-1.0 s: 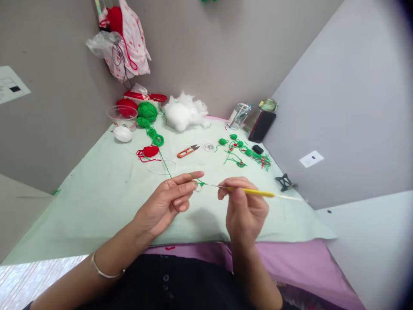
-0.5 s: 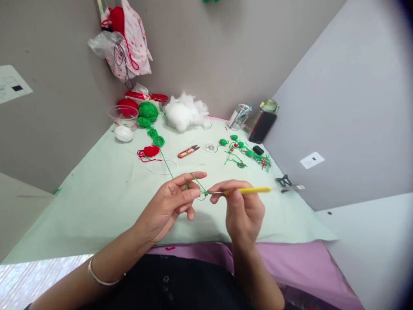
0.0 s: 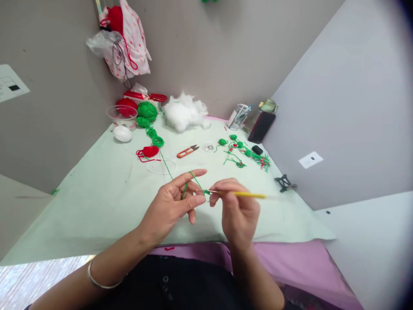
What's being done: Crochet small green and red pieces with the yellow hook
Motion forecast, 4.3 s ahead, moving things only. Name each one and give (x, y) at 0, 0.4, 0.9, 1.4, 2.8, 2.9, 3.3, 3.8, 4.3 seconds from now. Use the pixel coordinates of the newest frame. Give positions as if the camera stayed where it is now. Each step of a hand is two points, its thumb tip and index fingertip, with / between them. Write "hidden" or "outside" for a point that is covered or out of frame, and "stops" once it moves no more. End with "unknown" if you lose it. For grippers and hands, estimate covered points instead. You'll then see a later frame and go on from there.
yellow crochet hook: (245, 195) (248, 191) (245, 187) (244, 199) (244, 200) (243, 189) (235, 224) (244, 205) (247, 191)
loose coil of green yarn: (158, 141) (158, 141) (158, 141) (158, 141) (158, 141) (158, 141) (163, 148) stops
left hand: (208, 195)/(206, 170) (202, 188)/(207, 177) (201, 194)/(209, 177) (209, 197)/(211, 179) (209, 198)/(213, 181) (207, 195)/(213, 182) (205, 192)/(210, 179) (205, 192)/(210, 179) (207, 194)/(212, 181)
right hand: (224, 192)/(213, 190) (236, 187)/(225, 188) (234, 185)/(225, 185) (224, 192)/(214, 191) (221, 193)/(212, 191) (231, 189)/(220, 190) (214, 204)/(205, 197) (222, 195)/(215, 191) (234, 191)/(224, 191)

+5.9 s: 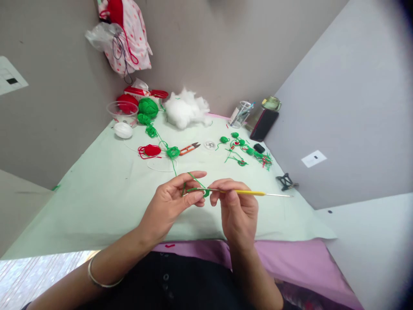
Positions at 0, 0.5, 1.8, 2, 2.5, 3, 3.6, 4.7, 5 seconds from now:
yellow crochet hook: (245, 192) (245, 191) (245, 187) (224, 237) (220, 227) (245, 195) (249, 189) (246, 184) (239, 192)
right hand: (230, 190)/(218, 189) (233, 191)/(220, 192) (234, 189)/(221, 190) (208, 208)/(198, 201) (209, 199)/(202, 192) (224, 191)/(215, 190) (236, 189)/(222, 187) (237, 181)/(229, 183) (225, 190)/(215, 190)

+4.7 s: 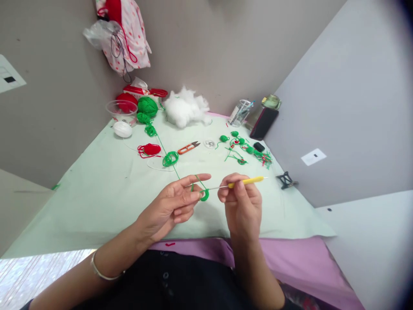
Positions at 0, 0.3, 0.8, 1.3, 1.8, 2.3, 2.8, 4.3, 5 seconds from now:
yellow crochet hook: (246, 182) (238, 191) (247, 214) (244, 194) (241, 201) (242, 187) (245, 190) (243, 186) (242, 185)
left hand: (206, 192)/(212, 177) (209, 197)/(212, 177) (206, 191)/(208, 174) (209, 192)/(207, 170) (205, 190)/(210, 175) (200, 192)/(207, 182) (201, 191)/(209, 176) (208, 196)/(207, 173) (205, 193)/(209, 178)
right hand: (237, 179)/(229, 181) (225, 188)/(215, 188) (221, 203)/(213, 193) (224, 190)/(215, 188) (220, 192)/(212, 187) (232, 184)/(225, 185) (233, 188)/(225, 187) (232, 185)/(223, 187) (232, 185)/(222, 190)

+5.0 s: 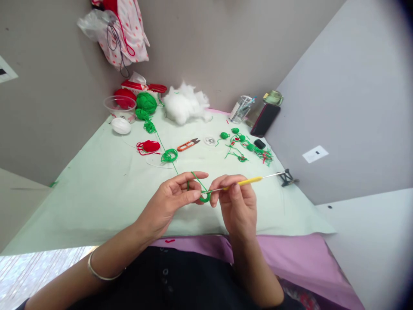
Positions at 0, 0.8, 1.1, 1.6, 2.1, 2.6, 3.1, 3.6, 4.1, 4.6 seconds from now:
yellow crochet hook: (243, 183) (233, 214) (252, 185) (244, 183) (248, 190) (253, 188) (249, 190) (247, 188) (250, 185) (246, 215)
green crocheted ring: (205, 196) (206, 190) (199, 188) (204, 195) (202, 192) (198, 189) (203, 197) (206, 195) (199, 191) (203, 195)
left hand: (205, 190)/(209, 176) (209, 190)/(207, 168) (201, 185)/(205, 177) (205, 189)/(211, 178) (204, 188)/(205, 172) (200, 184)/(205, 176) (206, 191)/(209, 179) (207, 192)/(206, 171) (200, 184)/(205, 175) (205, 189)/(207, 170)
right hand: (233, 183)/(223, 187) (212, 193)/(205, 188) (236, 183)/(227, 181) (234, 184)/(221, 185) (234, 187)/(224, 185) (237, 184)/(227, 182) (233, 191)/(221, 188) (231, 190)/(220, 187) (238, 184)/(229, 184) (217, 201)/(209, 194)

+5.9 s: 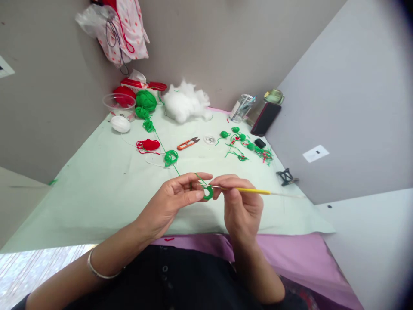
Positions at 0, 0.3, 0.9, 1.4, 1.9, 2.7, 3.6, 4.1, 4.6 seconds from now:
yellow crochet hook: (248, 190) (234, 226) (213, 228) (249, 189) (254, 189) (253, 194) (247, 205) (239, 202) (246, 210)
green crocheted ring: (207, 194) (203, 190) (204, 186) (204, 188) (204, 190) (200, 192) (206, 196) (207, 193) (201, 189)
left hand: (207, 190)/(213, 177) (205, 187)/(205, 167) (207, 185)/(207, 168) (205, 185)/(207, 171) (206, 186)/(206, 181) (204, 183)/(202, 186) (208, 187)/(205, 190) (209, 192)/(207, 174) (203, 187)/(202, 170)
right hand: (230, 186)/(221, 185) (211, 200)/(202, 194) (204, 199)/(198, 193) (233, 184)/(227, 181) (239, 186)/(231, 183) (232, 190)/(226, 188) (221, 197)/(212, 192) (214, 193)/(208, 188) (217, 198)/(205, 194)

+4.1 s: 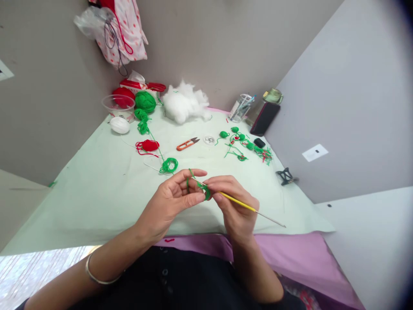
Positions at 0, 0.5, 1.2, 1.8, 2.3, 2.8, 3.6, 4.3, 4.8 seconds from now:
yellow crochet hook: (238, 202) (245, 210) (227, 223) (248, 182) (243, 181) (250, 190) (243, 183) (246, 182) (244, 213)
loose coil of green yarn: (169, 165) (169, 165) (173, 166) (173, 167) (173, 167) (172, 170) (174, 171) (173, 173) (171, 174)
right hand: (213, 193)/(207, 189) (216, 198)/(204, 195) (209, 196)/(202, 190) (237, 181)/(225, 185) (233, 180)/(220, 185) (232, 188)/(219, 185) (228, 182)/(218, 184) (234, 181)/(222, 184) (215, 196)/(206, 189)

